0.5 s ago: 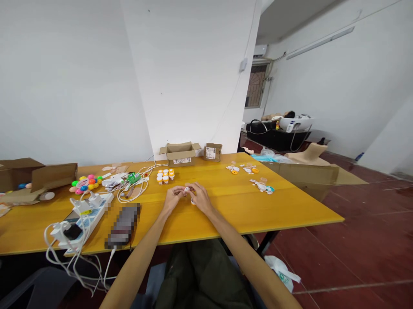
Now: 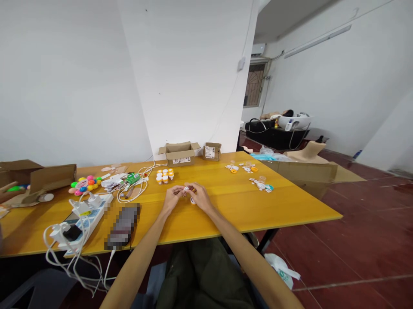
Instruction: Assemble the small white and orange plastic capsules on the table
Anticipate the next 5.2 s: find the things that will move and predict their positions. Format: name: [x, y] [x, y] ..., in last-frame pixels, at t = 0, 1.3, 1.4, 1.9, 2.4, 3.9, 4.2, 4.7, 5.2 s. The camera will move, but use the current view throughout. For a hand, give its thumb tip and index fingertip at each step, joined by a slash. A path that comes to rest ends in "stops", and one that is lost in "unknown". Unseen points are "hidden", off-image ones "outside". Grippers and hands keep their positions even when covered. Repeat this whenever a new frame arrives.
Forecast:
right hand: [185, 189]/[182, 189] [186, 190]/[183, 188] [186, 189]/[182, 188] [186, 189]/[182, 189] [186, 189]/[182, 189] [185, 189]/[186, 191] [186, 187]/[186, 188] [190, 184]/[189, 183] [185, 189]/[185, 186]

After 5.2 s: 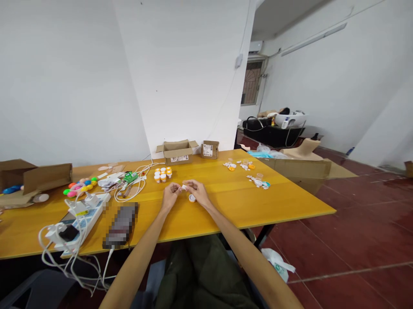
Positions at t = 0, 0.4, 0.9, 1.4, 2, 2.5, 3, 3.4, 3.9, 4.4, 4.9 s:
left hand: [183, 189]/[180, 189] [185, 189]/[182, 186] [188, 191]/[187, 186] [188, 190]/[186, 189] [188, 189]/[186, 188] [183, 185]/[181, 184] [182, 184]/[183, 181] [182, 185]/[183, 182] [182, 185]/[184, 185] stops

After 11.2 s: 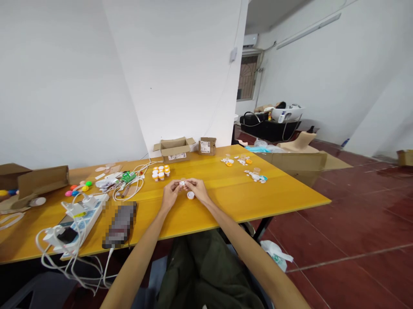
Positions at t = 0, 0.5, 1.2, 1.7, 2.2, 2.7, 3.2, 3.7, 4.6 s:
small white plastic insert: [182, 183] [181, 183] [181, 183] [181, 184] [192, 181] [191, 189] [190, 192] stops
left hand: [183, 185]/[182, 184] [183, 185]/[181, 183] [183, 184]/[181, 184] [182, 184]/[181, 184] [189, 191]/[185, 184] [194, 199]/[190, 195] stops
right hand: [182, 183]/[182, 185] [181, 183]/[181, 183] [181, 186]/[180, 186] [180, 185]/[179, 185] [187, 181]/[188, 182] [187, 188]/[188, 192] [186, 192]/[186, 194] stops

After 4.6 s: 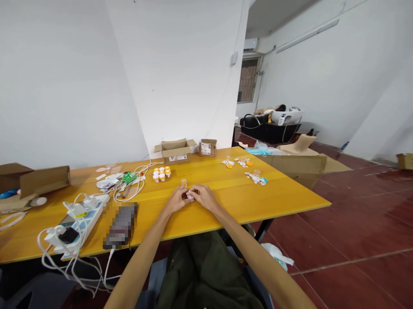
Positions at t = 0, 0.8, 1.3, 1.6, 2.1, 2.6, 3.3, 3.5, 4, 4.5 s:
white and orange capsule base: [190, 197] [189, 197] [187, 194] [187, 194] [186, 192] stops
clear plastic capsule cover: [184, 183] [184, 183] [189, 185] [192, 186] stops
left hand: [195, 199]/[190, 199] [193, 199]/[191, 198] [188, 198]/[188, 195] [189, 198]/[187, 195] [188, 196]/[187, 194] [191, 195]/[188, 190] [191, 194]/[190, 188] [191, 193]/[191, 190] [191, 195]/[190, 188] [189, 190]/[190, 194]
right hand: [186, 192]/[187, 196] [186, 189]/[188, 194] [183, 185]/[177, 181] [189, 187]/[185, 184] [190, 190]/[189, 186] [190, 192]/[188, 189] stops

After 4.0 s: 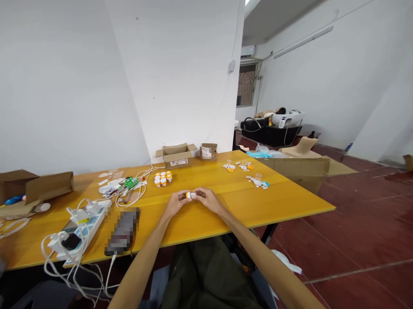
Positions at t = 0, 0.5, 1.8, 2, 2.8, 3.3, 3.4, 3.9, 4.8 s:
right hand: [191, 197]/[191, 196] [192, 198]/[191, 197] [192, 191]/[196, 202] [191, 193]/[193, 200] [191, 195]/[194, 202] [191, 190]/[197, 205] [191, 190]/[196, 205] [191, 194]/[193, 199] [191, 195]/[192, 198]

